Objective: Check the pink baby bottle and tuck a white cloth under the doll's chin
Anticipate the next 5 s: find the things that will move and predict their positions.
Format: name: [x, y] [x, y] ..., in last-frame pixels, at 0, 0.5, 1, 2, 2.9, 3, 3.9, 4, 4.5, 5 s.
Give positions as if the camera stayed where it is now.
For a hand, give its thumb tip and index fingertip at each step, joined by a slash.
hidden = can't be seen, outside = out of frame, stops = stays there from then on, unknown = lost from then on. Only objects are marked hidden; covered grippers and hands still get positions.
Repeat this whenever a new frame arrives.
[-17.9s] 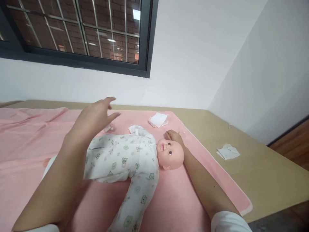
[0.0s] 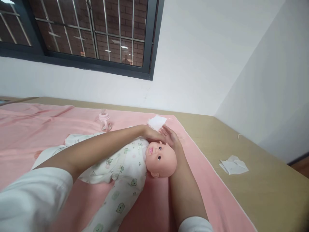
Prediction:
baby doll in white printed pajamas: [127, 162] [118, 161] stops
white cloth: [157, 122] [157, 122] [155, 129] [128, 141] [122, 129] [121, 128] [139, 153] [140, 154] [142, 154] [142, 151]
left hand: [167, 144]/[166, 149] [152, 127]/[155, 129] [137, 121]/[141, 122] [134, 141]/[141, 130] [134, 127]/[135, 123] [133, 124]/[133, 121] [146, 149]/[139, 148] [147, 150]/[140, 149] [146, 150]/[143, 151] [145, 148]/[143, 149]
right hand: [165, 127]/[164, 125] [165, 126]/[163, 124] [161, 130]/[161, 129] [136, 134]/[131, 128] [133, 123]/[137, 98] [133, 122]/[136, 98] [161, 133]/[161, 129] stops

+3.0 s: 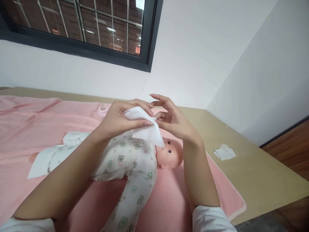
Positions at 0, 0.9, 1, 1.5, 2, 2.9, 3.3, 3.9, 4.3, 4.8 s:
white cloth: [146, 128] [155, 150] [156, 150] [157, 150] [156, 147] [155, 143] [156, 142] [157, 141] [157, 141] [158, 147]
left hand: [154, 122]/[151, 118] [157, 144]/[150, 143] [158, 145]/[151, 145] [156, 145]/[153, 146] [155, 143]/[153, 144] [155, 139]/[151, 141] [152, 139]/[152, 143] [148, 139]/[153, 142] [149, 138]/[155, 142] [149, 145]/[156, 147]
right hand: [152, 121]/[151, 94] [164, 127]/[163, 123] stops

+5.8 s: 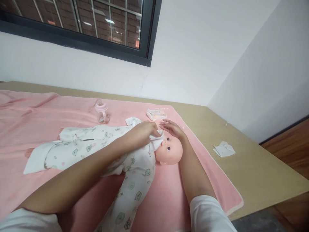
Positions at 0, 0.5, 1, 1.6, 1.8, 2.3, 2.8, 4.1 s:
left hand: [144, 138]/[153, 142] [147, 136]/[154, 139] [148, 140]/[153, 145] [148, 139]/[150, 144] [148, 137]/[151, 142] [149, 134]/[151, 138] [148, 133]/[152, 137] unknown

